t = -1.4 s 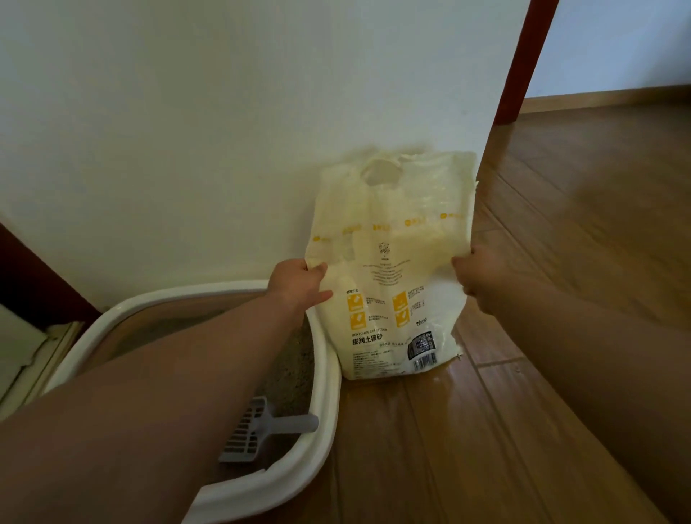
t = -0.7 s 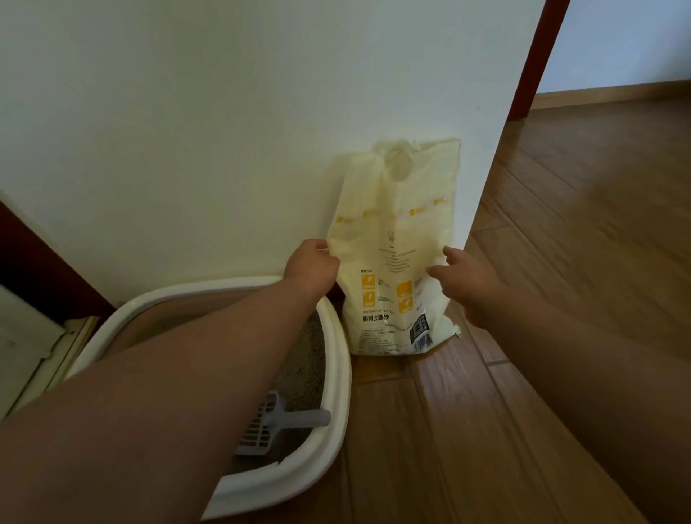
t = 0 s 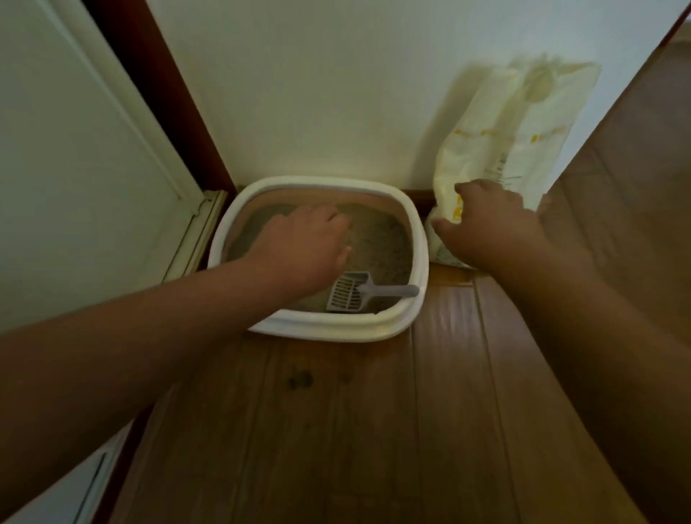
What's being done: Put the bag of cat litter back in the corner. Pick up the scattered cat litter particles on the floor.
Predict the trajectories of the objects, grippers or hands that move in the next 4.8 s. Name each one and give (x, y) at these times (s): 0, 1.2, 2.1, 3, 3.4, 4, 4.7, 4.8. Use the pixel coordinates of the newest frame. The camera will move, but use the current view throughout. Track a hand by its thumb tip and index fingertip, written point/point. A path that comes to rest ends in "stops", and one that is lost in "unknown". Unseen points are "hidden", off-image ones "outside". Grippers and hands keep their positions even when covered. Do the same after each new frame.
oval gray litter clump: (306, 378) (287, 375) (233, 396) (193, 396) (192, 394) (220, 397) (206, 392) (208, 392)
round gray litter clump: (293, 382) (293, 382) hidden (289, 381) (296, 378) (271, 377) (235, 376) (237, 375)
left hand: (351, 244)/(347, 222) (228, 358)/(245, 350) (251, 355)/(284, 353) (215, 350)/(248, 347) (214, 349)/(246, 346) (237, 350)/(273, 348) (230, 346)/(257, 344) (232, 346)/(258, 344)
right hand: (432, 216)/(460, 188) (305, 390)/(295, 371) (247, 404)/(237, 377) (289, 387)/(286, 369) (290, 384)/(282, 374) (240, 378)/(231, 355) (341, 384)/(340, 371) (339, 383)/(336, 378)

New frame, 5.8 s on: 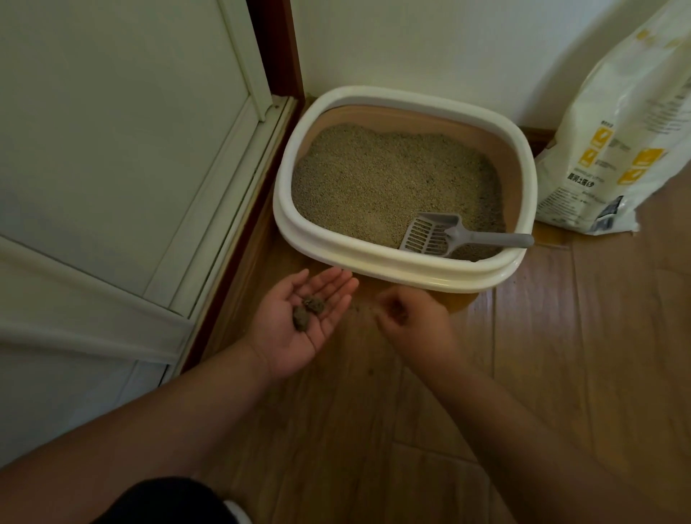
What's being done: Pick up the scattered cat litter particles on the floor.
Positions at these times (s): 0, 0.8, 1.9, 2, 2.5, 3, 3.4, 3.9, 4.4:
oval gray litter clump: (300, 318) (294, 314) (292, 311) (301, 312) (330, 304) (302, 295) (334, 208) outside hidden
round gray litter clump: (314, 305) (307, 301) (303, 296) (314, 297) (313, 288) (313, 279) (348, 187) outside hidden
left hand: (316, 273)/(348, 275) (309, 270)/(340, 271) (305, 267)/(337, 266) (313, 268)/(344, 266) (344, 266)/(373, 266) (315, 251)/(347, 245) (347, 155)/(386, 143) outside unknown
right hand: (377, 312)/(375, 300) (381, 338)/(377, 339) (372, 299)/(370, 297) (373, 278)/(372, 274) (343, 291)/(330, 285) (387, 265)/(382, 259) (447, 163)/(440, 123) outside unknown

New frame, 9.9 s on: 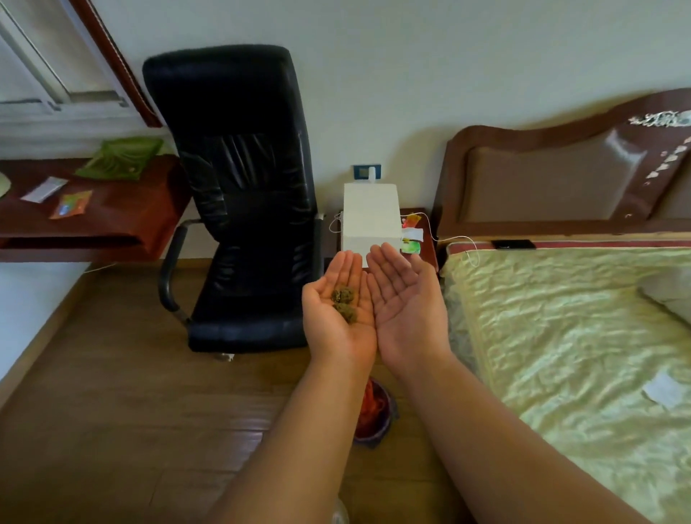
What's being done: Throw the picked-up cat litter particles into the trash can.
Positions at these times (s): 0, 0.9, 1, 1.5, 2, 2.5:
oval gray litter clump: (345, 311) (357, 339) (357, 355) (359, 400) (360, 422) (351, 413)
round gray litter clump: (342, 294) (355, 330) (356, 347) (357, 395) (356, 417) (355, 410)
left hand: (332, 280)/(349, 256) (350, 324)/(359, 314) (352, 341)/(360, 331) (360, 384)/(366, 381) (353, 410)/(357, 406) (349, 416)/(354, 413)
right hand: (409, 259)/(381, 249) (384, 314)/(372, 309) (382, 331)/(371, 327) (372, 383)/(364, 380) (371, 402)/(363, 400) (368, 400)/(362, 405)

